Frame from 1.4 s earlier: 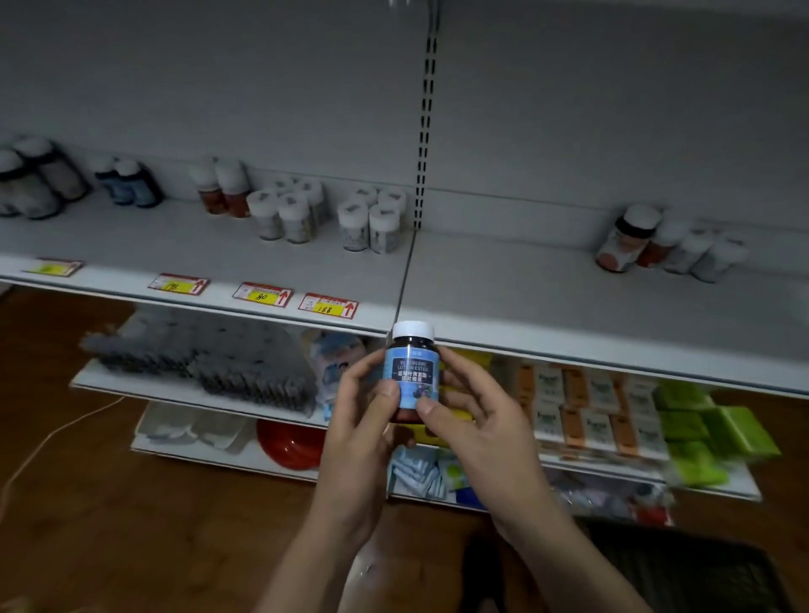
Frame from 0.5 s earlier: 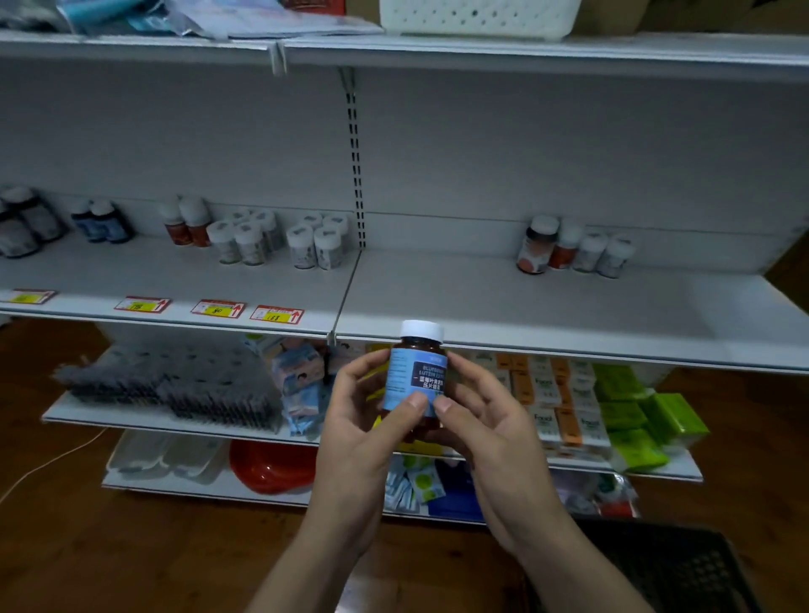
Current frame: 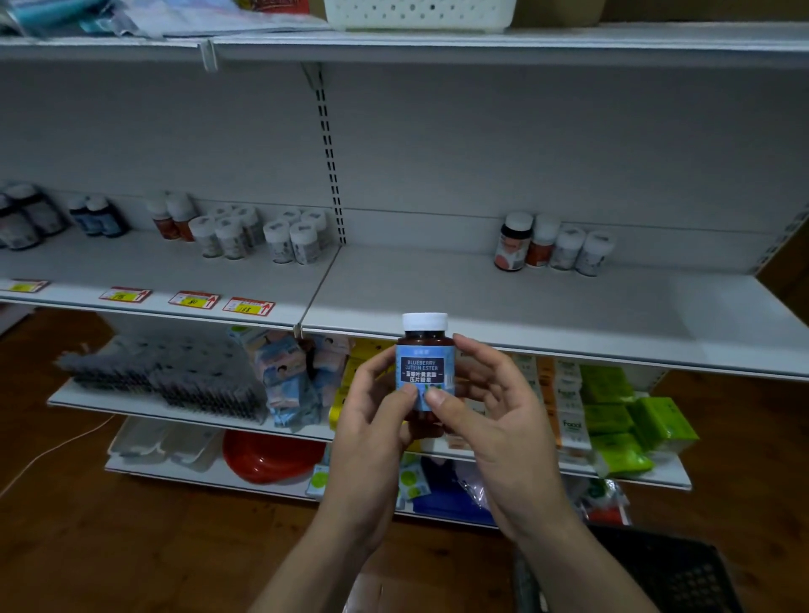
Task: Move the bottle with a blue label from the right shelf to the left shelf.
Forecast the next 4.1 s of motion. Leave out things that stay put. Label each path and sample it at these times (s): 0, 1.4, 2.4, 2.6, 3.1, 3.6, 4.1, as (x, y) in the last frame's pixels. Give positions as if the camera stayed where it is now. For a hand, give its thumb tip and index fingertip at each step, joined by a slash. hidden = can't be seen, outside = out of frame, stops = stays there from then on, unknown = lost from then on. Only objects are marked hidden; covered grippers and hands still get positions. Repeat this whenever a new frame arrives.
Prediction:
dark bottle with blue label: (425, 369) (205, 368) (42, 259) (36, 241) (54, 225) (64, 224) (65, 228)
left hand: (411, 385)/(414, 350) (168, 372)/(172, 358) (20, 256)/(21, 249) (17, 244)/(15, 228) (15, 238)/(24, 228) (25, 234)/(47, 235) (11, 216)/(20, 200)
right hand: (425, 401)/(447, 342) (203, 380)/(212, 351) (26, 261)/(35, 242) (17, 244)/(27, 229) (30, 233)/(54, 223) (39, 228)/(48, 219) (21, 223)/(45, 210)

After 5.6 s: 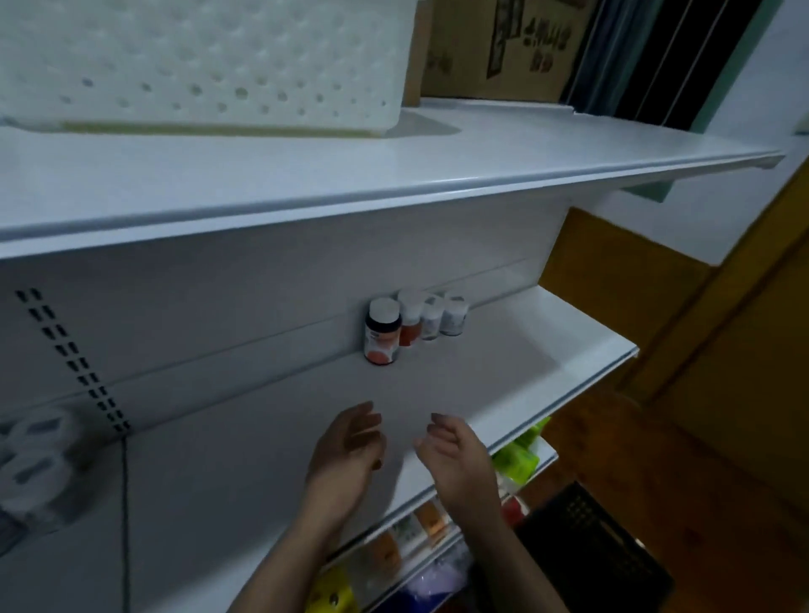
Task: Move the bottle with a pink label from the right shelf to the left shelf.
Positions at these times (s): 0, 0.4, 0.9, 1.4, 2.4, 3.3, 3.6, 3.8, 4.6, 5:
dark bottle with pink label: (382, 331) (380, 327) (387, 374) (395, 606) outside (751, 520) (768, 508) (760, 506) outside hidden
left hand: (377, 435)/(375, 404) (391, 359)/(361, 337) (398, 390)/(385, 380) outside outside outside/(757, 512) outside/(785, 501) outside/(771, 500) outside unknown
right hand: (415, 445)/(425, 422) (398, 335)/(397, 332) (408, 360)/(403, 375) outside/(417, 582) outside outside/(766, 487) outside/(767, 478) outside/(751, 478) outside unknown

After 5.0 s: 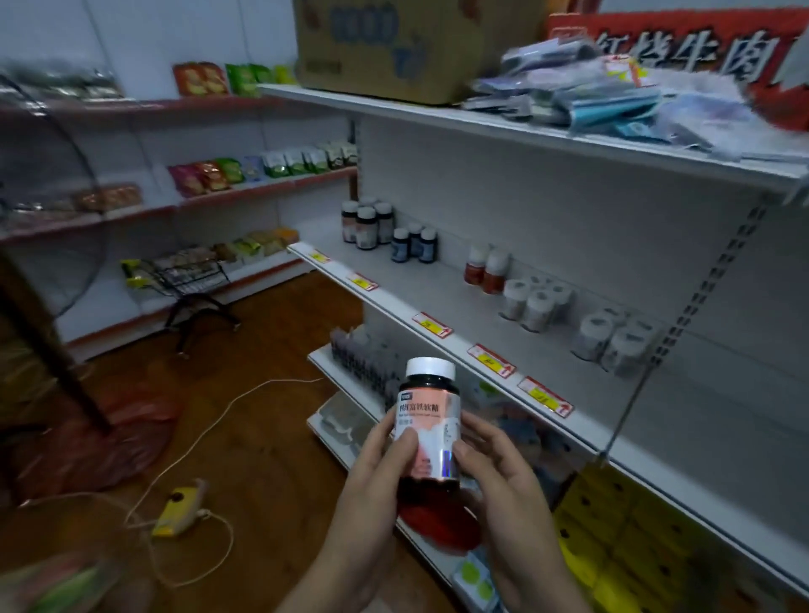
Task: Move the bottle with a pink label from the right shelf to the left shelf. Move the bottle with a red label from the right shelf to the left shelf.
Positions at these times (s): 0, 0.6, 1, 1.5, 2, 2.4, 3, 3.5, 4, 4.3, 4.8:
dark bottle with pink label: (427, 427) (356, 316) (334, 275) (336, 231) (343, 232) stops
left hand: (421, 434)/(427, 411) (337, 303)/(345, 302) (320, 265)/(323, 256) (321, 222)/(328, 220) (320, 224)/(320, 215) (372, 255)/(380, 239) (534, 446)/(567, 434) outside outside outside outside
right hand: (451, 448)/(451, 419) (357, 313)/(363, 304) (329, 268)/(337, 256) (315, 212)/(328, 207) (331, 231)/(347, 228) (372, 263)/(387, 249) (542, 459)/(583, 460) outside outside outside outside

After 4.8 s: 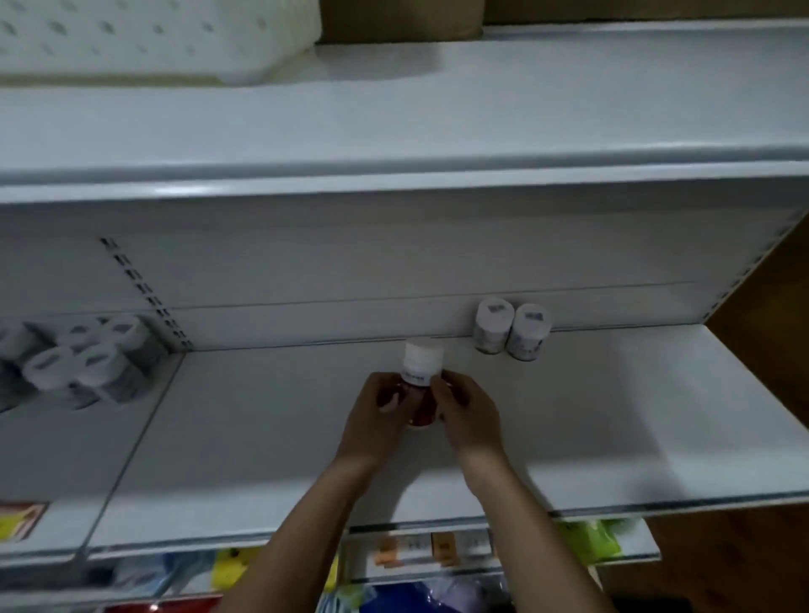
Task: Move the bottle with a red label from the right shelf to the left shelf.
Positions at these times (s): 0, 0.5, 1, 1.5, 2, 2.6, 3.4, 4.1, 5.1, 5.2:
white bottle with red label: (421, 383) outside outside outside outside outside outside outside outside outside
left hand: (417, 396)/(409, 388) outside outside outside outside outside outside outside outside outside
right hand: (433, 380)/(431, 378) outside outside unknown

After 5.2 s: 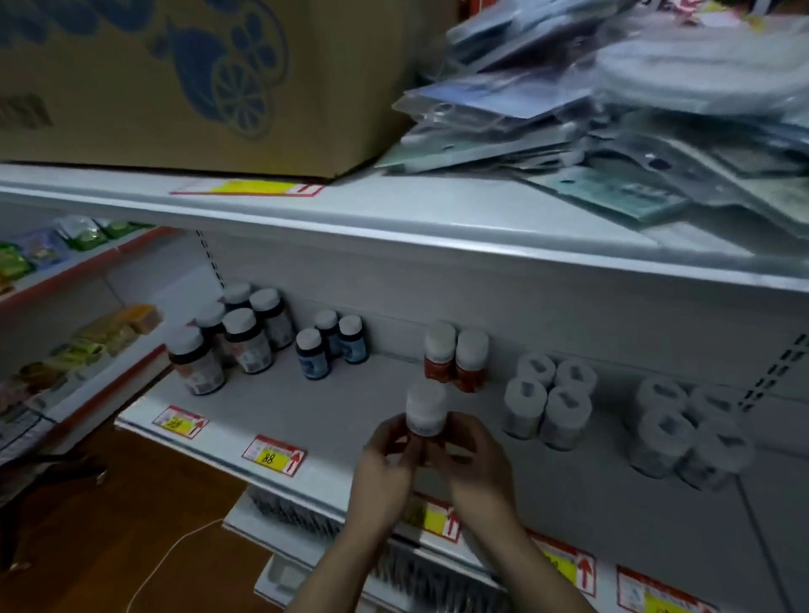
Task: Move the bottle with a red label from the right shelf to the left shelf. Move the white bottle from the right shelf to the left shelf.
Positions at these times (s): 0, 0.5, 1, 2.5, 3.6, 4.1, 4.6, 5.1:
white bottle with red label: (426, 420) (439, 374) (432, 378) stops
left hand: (417, 436)/(419, 417) (421, 388)/(432, 380) (423, 410)/(418, 387) outside outside unknown
right hand: (426, 442)/(433, 423) (420, 372)/(420, 375) (448, 417)/(475, 406) outside outside outside unknown

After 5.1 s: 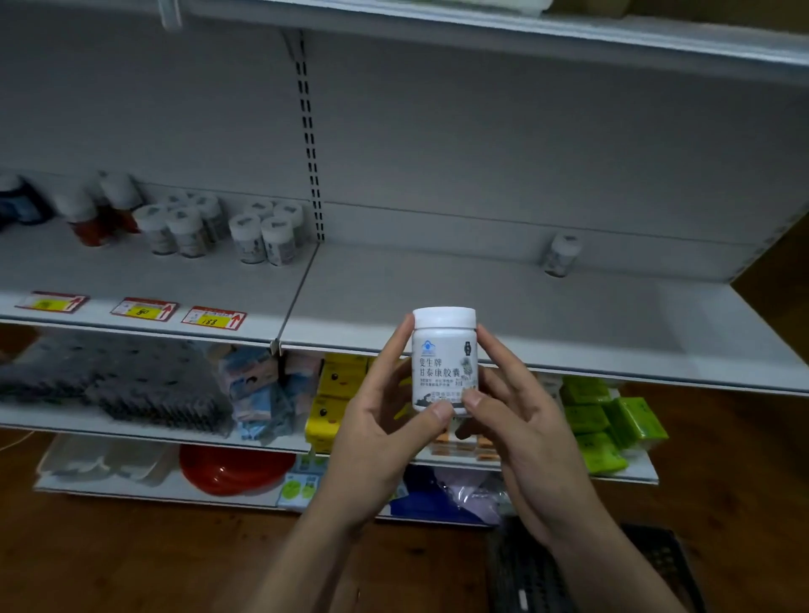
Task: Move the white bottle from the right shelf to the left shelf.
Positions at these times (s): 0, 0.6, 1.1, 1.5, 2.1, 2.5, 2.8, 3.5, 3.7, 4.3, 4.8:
small white bottle: (445, 360) (611, 372) (676, 393) (674, 406) (471, 389) (244, 341) (216, 280) (234, 253) (234, 253) (234, 253) hidden
left hand: (457, 412)/(421, 321) (646, 437)/(592, 325) (646, 422)/(626, 340) (706, 457)/(656, 363) (498, 431)/(444, 373) (246, 367)/(229, 329) (216, 296)/(215, 275) (218, 271)/(203, 254) (233, 278)/(224, 256) (451, 303)/(454, 280) (539, 280)/(541, 263)
right hand: (466, 401)/(471, 329) (605, 400)/(586, 350) (684, 436)/(672, 363) (665, 440)/(667, 386) (486, 422)/(486, 381) (249, 366)/(260, 338) (214, 292)/(222, 273) (234, 270)/(243, 249) (281, 297)/(294, 274) (472, 315)/(479, 297) (569, 284)/(578, 274)

